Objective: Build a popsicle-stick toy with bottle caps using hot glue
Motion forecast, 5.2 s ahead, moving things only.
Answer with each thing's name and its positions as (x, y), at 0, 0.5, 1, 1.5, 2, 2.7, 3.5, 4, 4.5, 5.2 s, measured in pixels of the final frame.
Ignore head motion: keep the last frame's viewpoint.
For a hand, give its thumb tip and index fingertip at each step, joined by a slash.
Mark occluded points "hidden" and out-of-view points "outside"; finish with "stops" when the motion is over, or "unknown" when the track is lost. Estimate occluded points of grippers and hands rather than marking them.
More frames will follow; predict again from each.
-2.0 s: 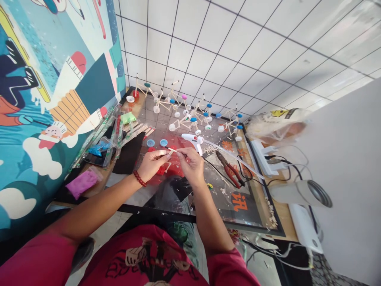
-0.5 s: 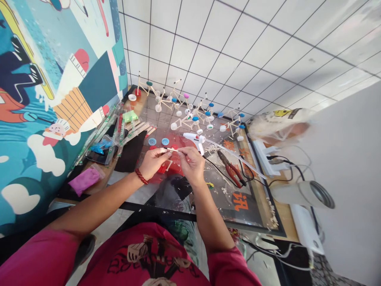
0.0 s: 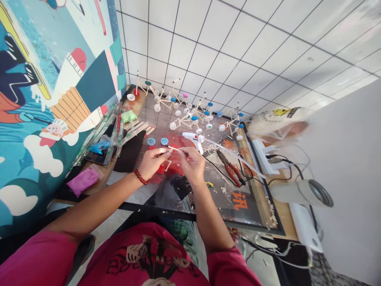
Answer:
wooden stick handlebar fork with red cap wheel: (170, 156) (171, 157) (170, 157) (171, 156) (170, 157) (169, 156) (171, 146) (172, 147) (170, 149) (169, 151)
left hand: (172, 154)/(173, 151) (173, 154)/(173, 152) (174, 154)/(174, 152) (173, 155)/(173, 151) (173, 155)/(174, 152) (172, 152)/(173, 150) (170, 155)/(168, 141) (168, 150)/(170, 146) (169, 153)/(169, 144) (172, 162)/(171, 145)
right hand: (181, 151)/(176, 151) (181, 151)/(176, 151) (178, 152)/(177, 147) (181, 150)/(177, 148) (179, 152)/(174, 151) (176, 155)/(182, 140) (173, 150)/(172, 153) (175, 153)/(170, 152) (173, 157)/(171, 155) (167, 162)/(172, 156)

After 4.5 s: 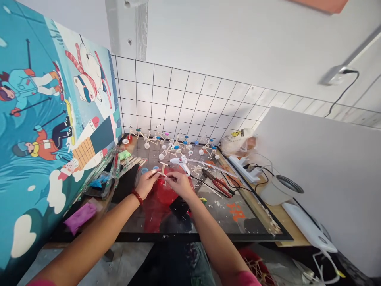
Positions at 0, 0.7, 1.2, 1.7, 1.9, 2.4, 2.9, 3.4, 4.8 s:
wooden stick handlebar fork with red cap wheel: (162, 173) (161, 175) (154, 175) (159, 186) (160, 188) (156, 176) (161, 177) (164, 176) (165, 179)
left hand: (161, 175)/(161, 170) (165, 184)/(162, 170) (163, 183)/(160, 167) (163, 193)/(175, 190) (163, 195)/(176, 194) (166, 185)/(168, 173) (169, 189)/(166, 172) (165, 176)/(167, 173) (168, 179)/(167, 175)
right hand: (165, 178)/(164, 178) (160, 183)/(164, 178) (164, 181)/(169, 167) (172, 171)/(168, 168) (171, 174)/(167, 172) (172, 171)/(171, 169) (163, 177)/(162, 176) (165, 175)/(165, 176) (170, 173)/(168, 170)

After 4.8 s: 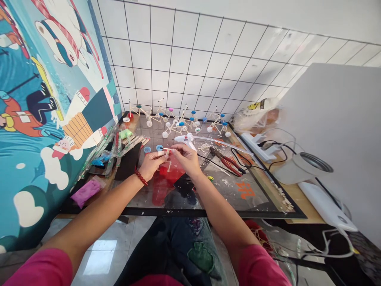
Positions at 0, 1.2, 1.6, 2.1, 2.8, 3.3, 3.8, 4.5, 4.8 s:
left hand: (170, 156)/(170, 153) (163, 151)/(162, 151) (164, 152)/(162, 151) (165, 153)/(164, 153) (168, 156)/(164, 153) (169, 159)/(166, 153) (170, 159)/(168, 152) (168, 155)/(166, 154) (168, 155)/(166, 155)
right hand: (172, 150)/(171, 147) (166, 157)/(165, 157) (167, 154)/(168, 156) (166, 155)/(167, 154) (168, 154)/(168, 154) (167, 155)/(169, 157) (169, 153)/(170, 155) (171, 150)/(171, 144) (173, 148)/(173, 143)

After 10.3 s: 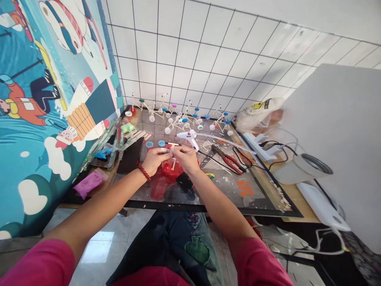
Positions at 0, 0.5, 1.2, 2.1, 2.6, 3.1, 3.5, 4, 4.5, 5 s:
left hand: (176, 156)/(173, 154) (175, 155)/(173, 150) (167, 144)/(168, 144) (167, 144)/(169, 145) (176, 155)/(174, 153) (177, 154)/(173, 155) (174, 152)/(172, 150) (173, 150)/(170, 153) (172, 149)/(170, 152) (172, 151)/(170, 149)
right hand: (172, 149)/(171, 151) (172, 149)/(172, 152) (170, 150)/(170, 152) (171, 149)/(173, 151) (173, 148)/(174, 150) (172, 148)/(173, 152) (173, 147)/(172, 147) (176, 145)/(175, 147) (178, 144)/(175, 143) (172, 147)/(171, 146)

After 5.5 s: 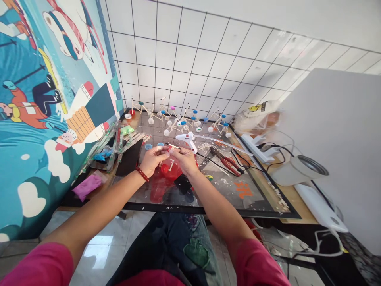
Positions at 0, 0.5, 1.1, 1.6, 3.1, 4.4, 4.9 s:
left hand: (171, 155)/(170, 149) (174, 155)/(172, 156) (164, 148)/(175, 153) (162, 146)/(178, 158) (174, 155)/(172, 154) (170, 155)/(169, 149) (172, 163)/(167, 143)

